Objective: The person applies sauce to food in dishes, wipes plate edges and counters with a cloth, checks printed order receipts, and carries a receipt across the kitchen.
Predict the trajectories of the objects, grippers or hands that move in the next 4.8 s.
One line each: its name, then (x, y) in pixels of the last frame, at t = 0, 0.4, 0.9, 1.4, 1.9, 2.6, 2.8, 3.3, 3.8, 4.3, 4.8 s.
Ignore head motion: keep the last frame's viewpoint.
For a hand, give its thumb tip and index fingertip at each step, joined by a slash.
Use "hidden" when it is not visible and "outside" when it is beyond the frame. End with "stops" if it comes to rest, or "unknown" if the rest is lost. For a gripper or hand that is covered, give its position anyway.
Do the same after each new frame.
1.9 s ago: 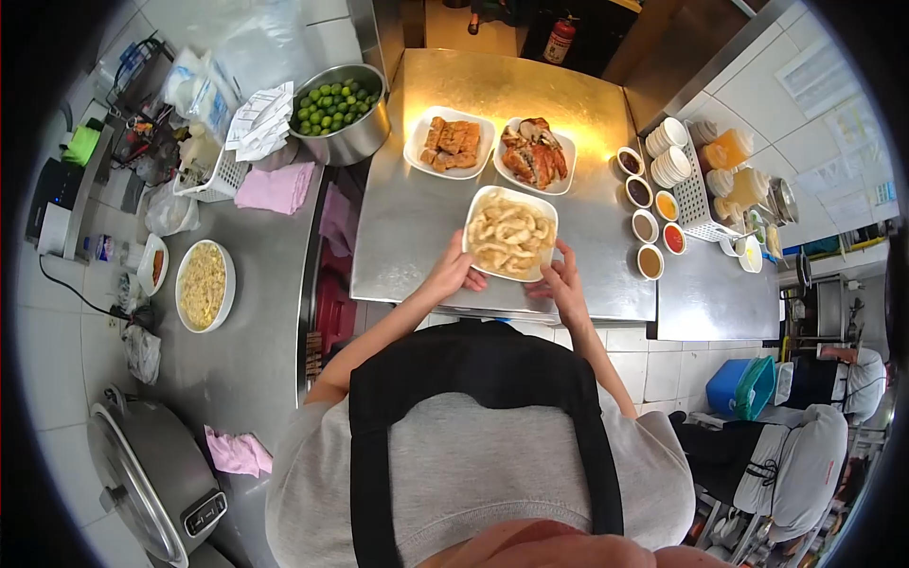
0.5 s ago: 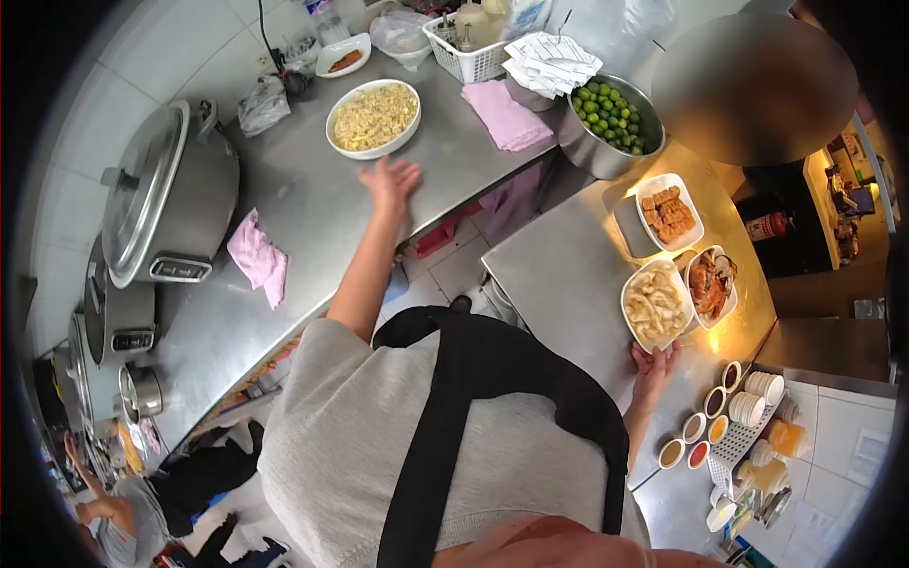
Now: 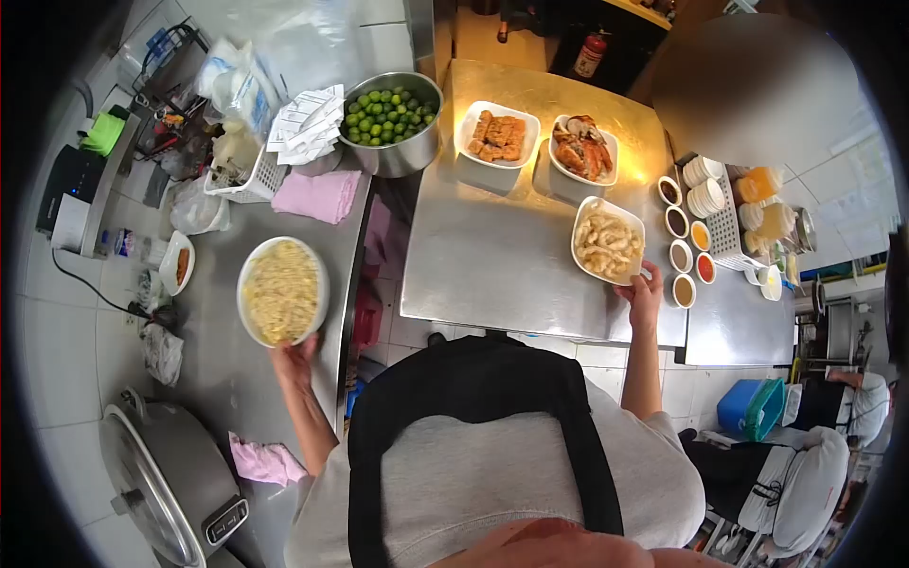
square white dish of pale fried pieces: (608, 241) (600, 224) (567, 215) stops
round white bowl of fried rice: (281, 291) (485, 224) stops
left hand: (289, 339)/(283, 319) (454, 265)/(446, 238) (368, 262)/(341, 240) (292, 352)/(274, 344) (304, 356)/(268, 355) (317, 364)/(289, 358) stops
right hand: (635, 275)/(639, 262) (631, 253)/(632, 241) (620, 4)/(613, 13) unknown

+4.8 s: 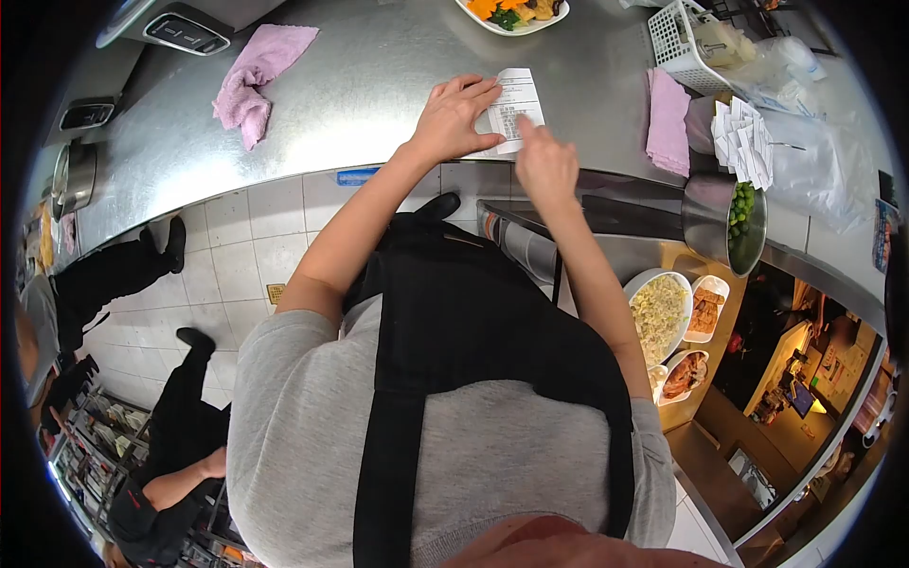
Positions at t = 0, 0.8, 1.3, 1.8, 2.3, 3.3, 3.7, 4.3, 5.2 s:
printed order receipt: (517, 108) (527, 116) (520, 112) (518, 108) (519, 108) (516, 109) (519, 108) (513, 109) (585, 127)
left hand: (494, 133)/(497, 88) (501, 134)/(510, 93) (496, 132)/(500, 90) (495, 134)/(497, 89) (497, 137)/(497, 89) (502, 143)/(499, 89) (498, 141)/(497, 89) (505, 143)/(508, 93) (556, 143)/(596, 88)
right hand: (528, 144)/(521, 124) (508, 156)/(507, 143) (509, 163)/(510, 131) (510, 165)/(505, 131) (527, 159)/(524, 130) (542, 161)/(539, 131) (517, 173)/(506, 139) (520, 177)/(516, 142) (584, 167)/(630, 127)

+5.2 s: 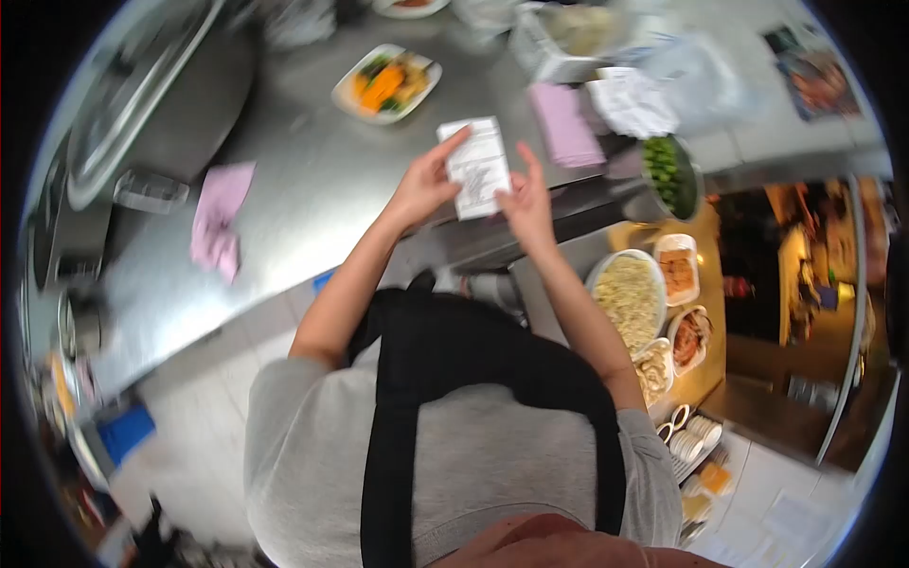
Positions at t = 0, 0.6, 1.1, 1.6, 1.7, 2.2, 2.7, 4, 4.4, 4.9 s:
crumpled pink cloth: (219, 217) (219, 217) (219, 217) (228, 205) (234, 210) (436, 197) (492, 193) (477, 159) (435, 109) (456, 143)
square white dish of mixed vegetables: (386, 84) (386, 84) (386, 84) (386, 84) (386, 84) (386, 84) (388, 84) (373, 121) stops
left hand: (456, 192)/(469, 132) (440, 147)/(436, 131) (336, 119)/(325, 126) (228, 199)/(223, 197) (243, 181)/(242, 192) (379, 155)/(402, 157) (327, 86)/(320, 88) (319, 140)/(324, 136) (338, 103)/(356, 93) (333, 119)/(347, 106)

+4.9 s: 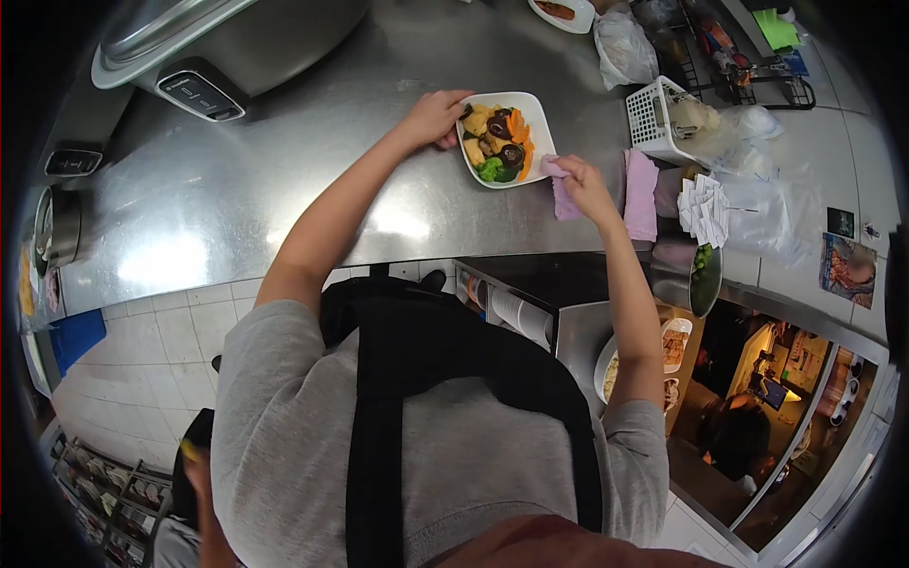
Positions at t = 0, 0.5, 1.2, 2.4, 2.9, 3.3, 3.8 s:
crumpled pink cloth: (565, 189) (560, 178) (556, 205) (517, 239) (540, 255) (587, 220) (569, 184)
square white dish of mixed vegetables: (506, 139) (505, 144) (510, 152) (525, 147) (521, 139) (521, 139) (512, 140)
left hand: (460, 106)/(474, 97) (512, 92)/(507, 95) (482, 105)/(490, 110) (476, 147)/(484, 137) (561, 248)/(571, 259) (552, 232)/(554, 245) (499, 89)/(503, 79)
right hand: (566, 179)/(548, 159) (568, 164)/(550, 143) (567, 202)/(551, 185) (534, 210)/(536, 206) (543, 274)/(566, 254) (603, 205)/(613, 207) (563, 147)/(563, 123)

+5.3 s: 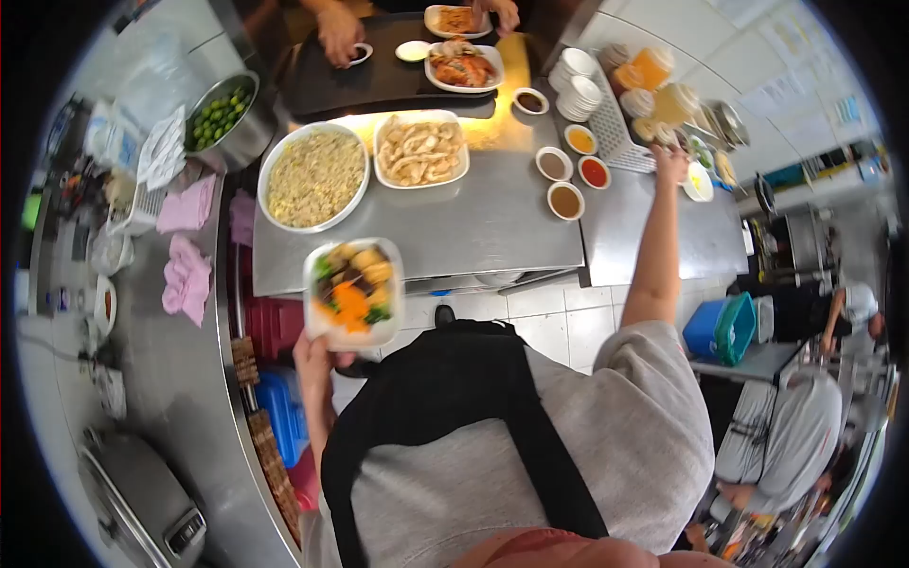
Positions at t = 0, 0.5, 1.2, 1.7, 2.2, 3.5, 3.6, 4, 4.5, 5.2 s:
crumpled pink cloth: (185, 278) (185, 278) (185, 278) (185, 278) (185, 278) (172, 277) stops
square white dish of mixed vegetables: (354, 291) (454, 232) (459, 228) (461, 227) (459, 220) (470, 205) stops
squeeze bottle of brown sauce: (662, 138) (691, 128) (483, 218) (526, 214) (701, 169) hidden hidden hidden hidden hidden
left hand: (322, 334)/(331, 320) (424, 266)/(416, 252) (433, 275)/(414, 248) (434, 277)/(416, 245) (434, 260)/(422, 237) (187, 293)/(173, 276) (188, 295)/(179, 279) unknown
right hand: (649, 146)/(669, 147) (691, 117)/(707, 117) (497, 237)/(489, 206) (535, 238)/(535, 205) (699, 164)/(719, 169) unknown

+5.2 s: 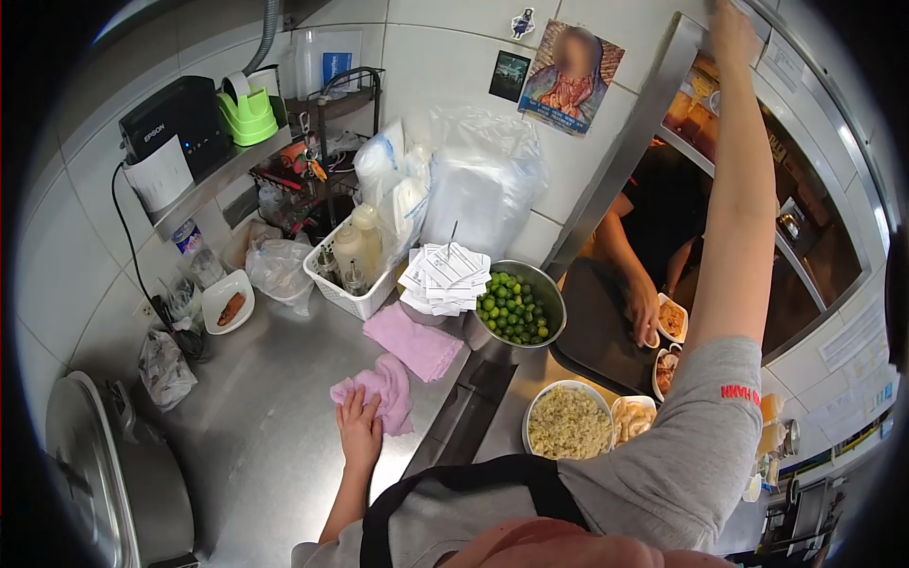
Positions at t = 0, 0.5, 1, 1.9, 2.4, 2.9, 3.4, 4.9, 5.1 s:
crumpled pink cloth: (378, 393) (379, 393) (381, 393) (379, 394) (377, 412) stops
right hand: (714, 8)/(717, 7) outside (790, 67)/(793, 55) (769, 63)/(790, 48) (826, 313)/(845, 290) (824, 487)/(839, 493) outside outside outside

